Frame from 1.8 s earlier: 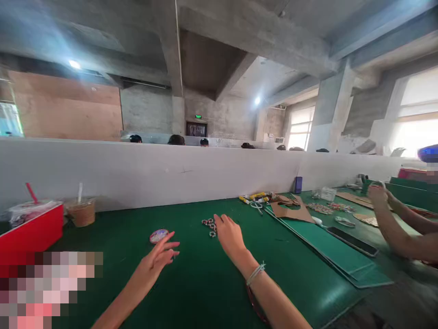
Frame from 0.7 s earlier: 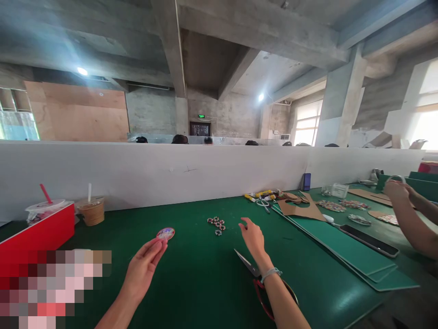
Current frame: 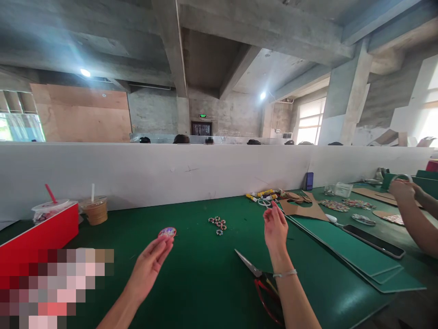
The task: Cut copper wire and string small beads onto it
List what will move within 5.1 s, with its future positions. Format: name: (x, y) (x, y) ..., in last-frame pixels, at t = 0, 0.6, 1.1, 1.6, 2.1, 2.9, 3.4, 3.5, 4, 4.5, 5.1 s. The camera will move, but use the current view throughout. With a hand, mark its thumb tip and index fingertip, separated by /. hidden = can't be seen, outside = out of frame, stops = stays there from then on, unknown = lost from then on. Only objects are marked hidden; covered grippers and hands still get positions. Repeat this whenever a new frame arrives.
thin copper wire: (220, 214) (271, 224) (237, 230) (199, 229) (191, 225) (189, 226) (191, 227) (189, 228) (163, 263) (172, 286) (216, 243)
left hand: (164, 245)/(164, 237) (264, 230)/(261, 227) (235, 239)/(235, 241) (172, 239)/(172, 235) (139, 235)/(137, 231) (106, 242)/(103, 239) (151, 231)/(155, 226) (151, 231)/(161, 229) (204, 263)/(209, 270) (199, 259)/(198, 276) (188, 264)/(184, 283)
right hand: (273, 209)/(271, 203) (302, 211)/(301, 206) (249, 212)/(242, 207) (226, 224)/(225, 223) (239, 219)/(238, 216) (255, 217)/(255, 215) (225, 225)/(225, 224) (218, 229)/(217, 228) (227, 224)/(228, 225) (237, 220)/(239, 223) (254, 214)/(257, 217)

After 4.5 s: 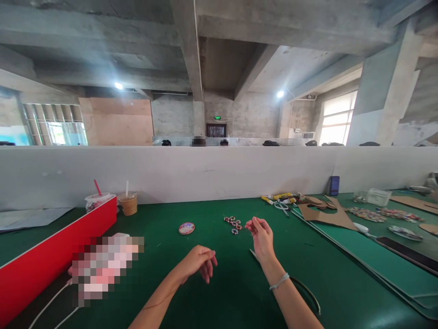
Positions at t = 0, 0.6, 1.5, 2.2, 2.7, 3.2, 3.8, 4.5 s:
thin copper wire: (195, 270) (233, 238) (232, 220) (228, 220) (227, 273) (223, 259) (231, 268) (223, 252)
left hand: (218, 249)/(216, 265) (208, 253)/(204, 269) (174, 230)/(176, 219) (194, 226)/(196, 225) (218, 243)/(220, 249) (225, 250)/(227, 256) (209, 239)/(214, 245) (223, 250)/(223, 255)
right hand: (253, 218)/(255, 221) (272, 214)/(274, 216) (289, 218)/(291, 221) (266, 214)/(268, 217) (226, 233)/(230, 235) (221, 238)/(227, 242) (221, 245)/(229, 248) (223, 237)/(225, 239)

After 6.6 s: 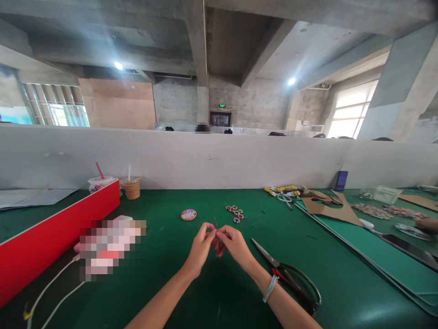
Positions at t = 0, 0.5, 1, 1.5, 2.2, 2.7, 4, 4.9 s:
thin copper wire: (217, 233) (216, 235) (216, 239) (220, 238) (222, 239) (223, 240) (227, 251) (234, 270)
left hand: (217, 229)/(215, 231) (217, 229)/(215, 232) (216, 228)/(217, 231) (223, 234)/(223, 239) (225, 235)/(225, 241) (226, 235)/(227, 240) (230, 238)/(228, 245) (238, 253)/(235, 257)
right hand: (217, 232)/(216, 236) (215, 231)/(215, 239) (220, 228)/(221, 234) (222, 229)/(218, 236) (224, 226)/(218, 232) (224, 226)/(218, 233) (228, 224)/(223, 232) (243, 211)/(241, 221)

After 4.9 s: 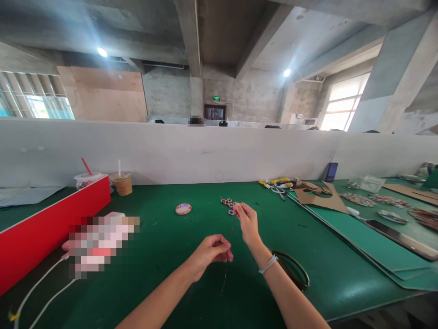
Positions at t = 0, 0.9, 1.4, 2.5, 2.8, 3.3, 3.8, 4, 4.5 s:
thin copper wire: (227, 260) (244, 229) (252, 230) (251, 222) (255, 236) (253, 243) stops
left hand: (232, 244)/(228, 248) (238, 252)/(237, 266) (236, 250)/(234, 266) (223, 230)/(225, 236) (237, 252)/(235, 258) (237, 265)/(233, 266) (238, 263)/(231, 264) (238, 264)/(230, 264) (239, 268)/(230, 268)
right hand: (236, 204)/(235, 213) (260, 195)/(258, 202) (277, 195)/(274, 200) (286, 199)/(285, 205) stops

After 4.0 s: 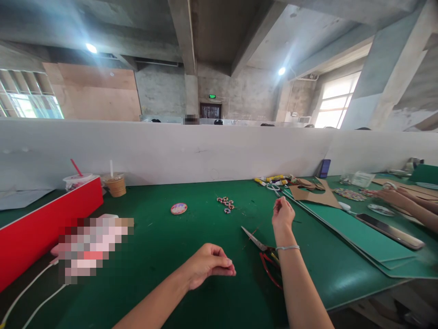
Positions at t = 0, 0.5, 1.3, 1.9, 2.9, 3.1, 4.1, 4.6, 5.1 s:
thin copper wire: (248, 241) (248, 242) (212, 242) (209, 251) (211, 264) (211, 264) (214, 267) (212, 268) (210, 271)
left hand: (233, 262)/(225, 263) (233, 266)/(225, 266) (215, 228)/(220, 236) (212, 225)/(217, 233) (217, 234)/(221, 243) (217, 234)/(221, 243) (220, 238)/(223, 245) (220, 240)/(224, 246) (221, 242)/(224, 248)
right hand: (283, 195)/(280, 201) (280, 194)/(279, 199) (215, 210)/(207, 219) unknown

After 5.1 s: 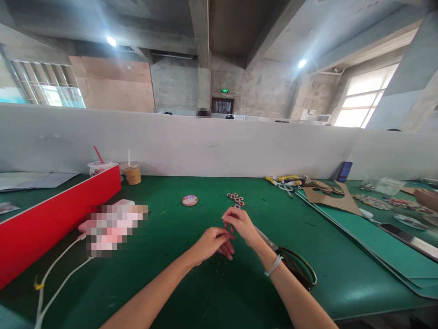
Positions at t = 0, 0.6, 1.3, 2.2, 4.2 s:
thin copper wire: (222, 261) (222, 260) (233, 224) (246, 217) (224, 266)
right hand: (224, 217)/(225, 221) (225, 218)/(229, 229) (238, 203)/(241, 215) (262, 194)/(264, 204) (240, 201)/(242, 213)

